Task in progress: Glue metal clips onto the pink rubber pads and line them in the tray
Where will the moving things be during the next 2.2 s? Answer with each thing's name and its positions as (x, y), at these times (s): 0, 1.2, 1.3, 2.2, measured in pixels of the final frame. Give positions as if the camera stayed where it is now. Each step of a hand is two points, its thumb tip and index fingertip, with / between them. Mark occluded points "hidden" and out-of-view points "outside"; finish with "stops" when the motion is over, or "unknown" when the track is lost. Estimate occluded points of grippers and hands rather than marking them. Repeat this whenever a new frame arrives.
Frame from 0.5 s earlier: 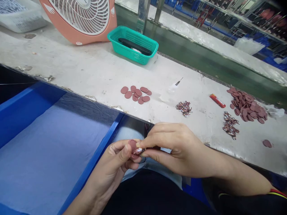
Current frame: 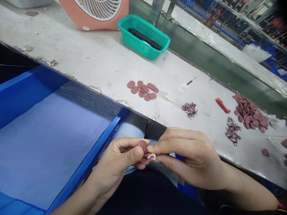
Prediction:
pink oval rubber pad: (143, 148) (129, 148) (128, 148) (119, 141)
small metal clip: (151, 157) (135, 155) (133, 156) (122, 143)
left hand: (146, 147)/(149, 147) (130, 146)/(136, 148) (127, 146)/(135, 149) (109, 138)/(124, 134)
right hand: (156, 157)/(149, 156) (139, 158)/(133, 157) (137, 164)/(128, 151) (126, 146)/(121, 141)

